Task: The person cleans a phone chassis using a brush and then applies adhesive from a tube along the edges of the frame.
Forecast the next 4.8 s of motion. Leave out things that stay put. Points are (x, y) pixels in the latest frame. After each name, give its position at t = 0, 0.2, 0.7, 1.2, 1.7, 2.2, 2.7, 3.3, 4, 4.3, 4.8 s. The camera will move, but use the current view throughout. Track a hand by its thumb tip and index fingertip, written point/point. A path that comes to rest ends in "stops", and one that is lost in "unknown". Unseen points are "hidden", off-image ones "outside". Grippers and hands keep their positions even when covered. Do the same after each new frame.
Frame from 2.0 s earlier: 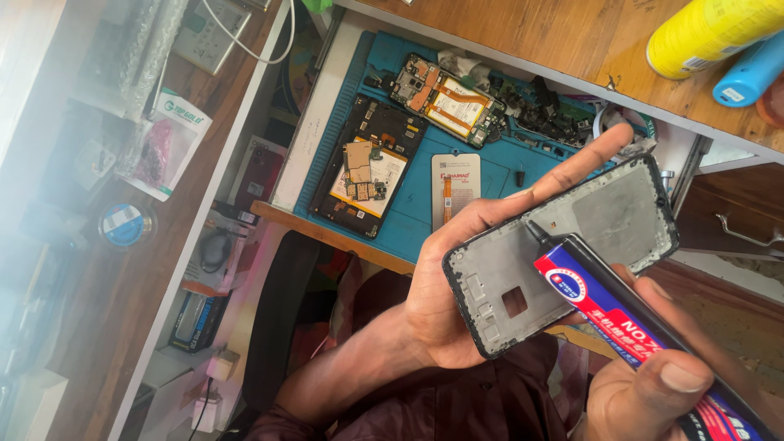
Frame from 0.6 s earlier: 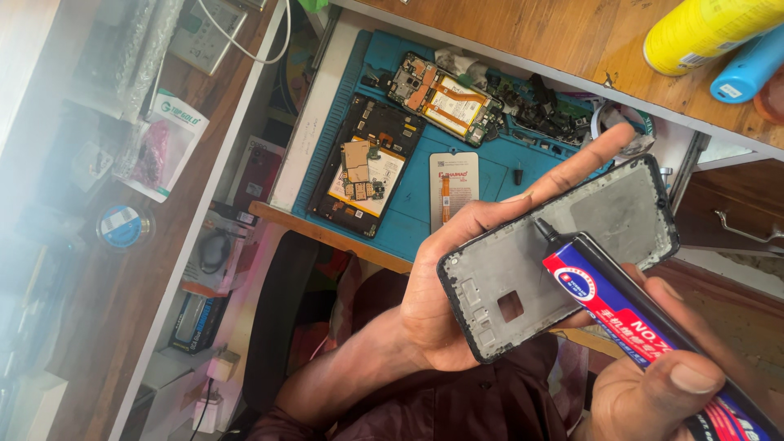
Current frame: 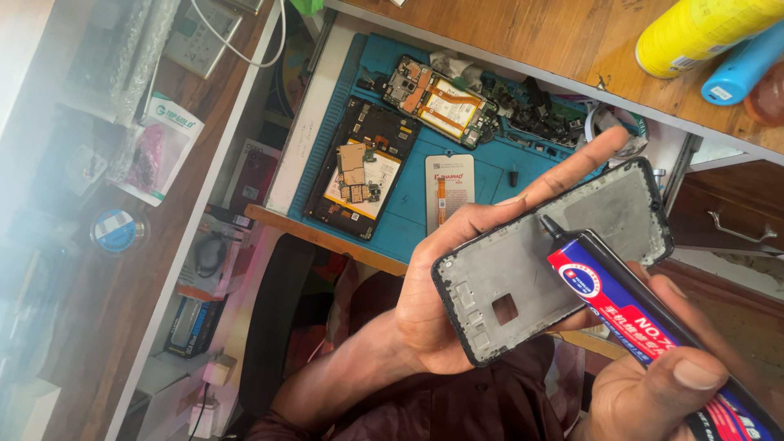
blue and red adhesive tube: (653, 336) (658, 334) (665, 330) (664, 336) (667, 332) (674, 331) (678, 329) (683, 325) (692, 322) (695, 321) hidden
left hand: (515, 204)/(589, 160) (512, 201)/(585, 162) (511, 206)/(591, 160) (514, 204)/(595, 164) (509, 206)/(592, 160) (511, 210)/(593, 167) (511, 209)/(597, 167) (529, 207)/(613, 145) (526, 210)/(616, 145) (519, 211)/(616, 146) (530, 217)/(613, 155)
right hand: (695, 366)/(656, 300) (704, 368)/(663, 301) (702, 366)/(671, 296) (706, 373)/(668, 303) (714, 369)/(681, 290) (712, 363)/(674, 294) (720, 364)/(677, 297) (723, 361)/(675, 298) (728, 360)/(684, 301) (734, 361)/(686, 300) unknown

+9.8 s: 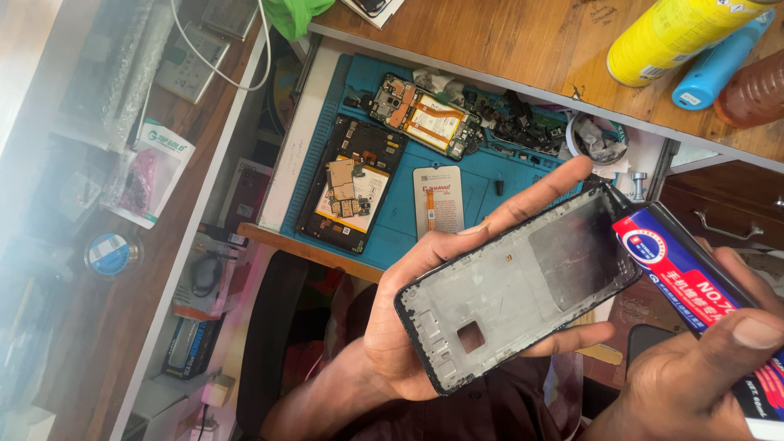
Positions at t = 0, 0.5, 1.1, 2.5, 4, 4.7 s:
left hand: (490, 221)/(575, 169) (494, 225)/(579, 169) (497, 233)/(579, 174) (483, 251)/(581, 176) (482, 253)/(583, 178) (482, 245)/(579, 176)

